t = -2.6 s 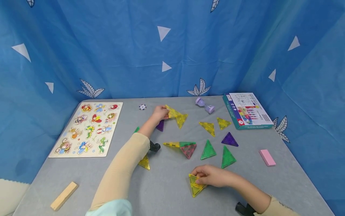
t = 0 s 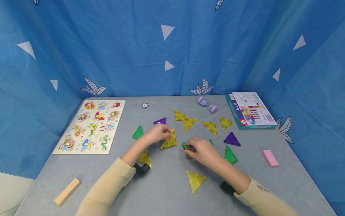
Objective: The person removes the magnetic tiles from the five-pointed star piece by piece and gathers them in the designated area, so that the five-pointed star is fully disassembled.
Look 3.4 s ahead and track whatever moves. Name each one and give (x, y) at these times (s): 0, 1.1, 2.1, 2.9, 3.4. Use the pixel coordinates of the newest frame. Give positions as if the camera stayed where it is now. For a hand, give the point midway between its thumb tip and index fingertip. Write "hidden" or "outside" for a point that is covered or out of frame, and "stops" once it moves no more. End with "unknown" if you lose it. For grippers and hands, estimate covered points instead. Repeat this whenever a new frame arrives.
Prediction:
pink triangular magnetic tile: hidden hidden (197, 148) (190, 144) (190, 144)
joined green triangular magnetic tiles: (187, 146) (186, 147) (175, 156) (175, 160) (178, 153)
left hand: (172, 136) (183, 146) (164, 149) (163, 152) (167, 146)
right hand: (185, 151) (189, 144) (198, 140) (191, 134) (189, 150)

